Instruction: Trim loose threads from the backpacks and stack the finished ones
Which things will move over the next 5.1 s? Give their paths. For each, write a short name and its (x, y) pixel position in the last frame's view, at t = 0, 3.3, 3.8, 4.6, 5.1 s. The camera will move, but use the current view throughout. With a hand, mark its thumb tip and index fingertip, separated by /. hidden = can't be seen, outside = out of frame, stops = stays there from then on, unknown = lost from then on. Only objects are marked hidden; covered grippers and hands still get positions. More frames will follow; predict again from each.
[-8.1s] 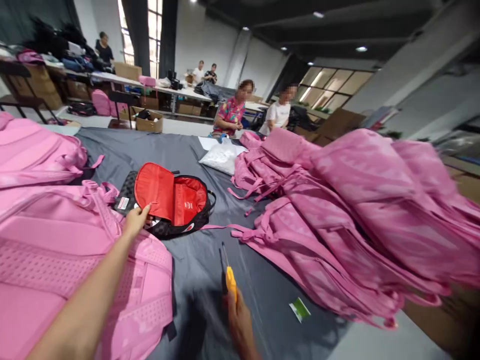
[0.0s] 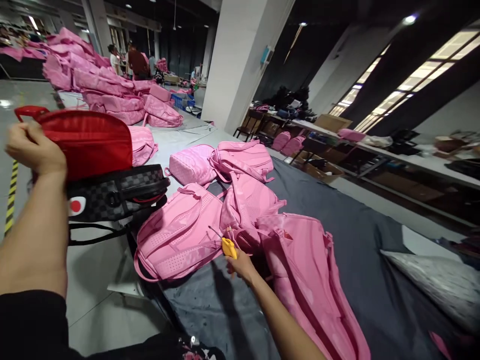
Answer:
black checkered backpack with red lining: (97, 175) hidden (173, 216) stops
yellow thread trimming tool: (229, 247) hidden outside outside outside
pink backpack: (311, 285) (311, 285) (269, 331) outside outside

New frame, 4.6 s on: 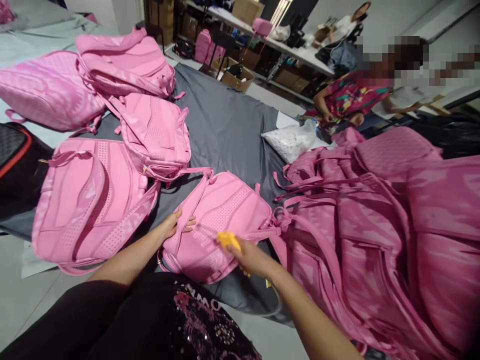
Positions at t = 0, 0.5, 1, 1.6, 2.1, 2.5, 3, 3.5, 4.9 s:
yellow thread trimming tool: (229, 241) (239, 245) (262, 273) (294, 300) (298, 290) (251, 319) (234, 299) (243, 297) (237, 331)
pink backpack: (216, 226) (217, 224) (214, 222) (223, 231) (224, 234) (232, 244) (235, 242) (233, 238) (237, 245)
left hand: (182, 207)/(194, 215) (204, 220)/(207, 211) (219, 259)/(223, 238) (219, 254)/(222, 250) (236, 271)/(236, 254) (203, 240)/(199, 232) (193, 233)/(196, 239) (197, 232)/(206, 233) (219, 281)/(220, 256)
right hand: (229, 239)/(229, 238) (238, 243)/(238, 244) (269, 270)/(272, 268) (290, 305)/(288, 299) (287, 302)/(289, 296) (253, 334)/(256, 332) (235, 309)/(238, 302) (243, 309)/(245, 302) (240, 347)/(238, 334)

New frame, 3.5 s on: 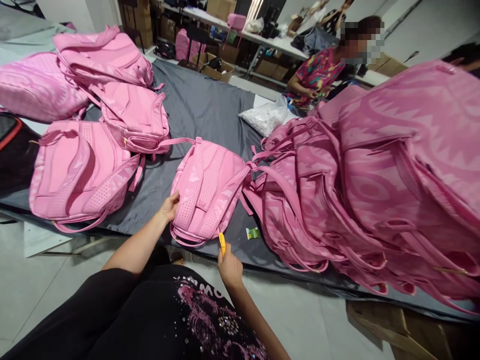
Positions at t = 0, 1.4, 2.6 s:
yellow thread trimming tool: (222, 242) (216, 265) (224, 273)
left hand: (178, 191)/(186, 193) (197, 224)/(197, 205) (206, 252)/(208, 243)
right hand: (222, 250)/(225, 246) (218, 274)/(218, 269) (222, 281)/(221, 274)

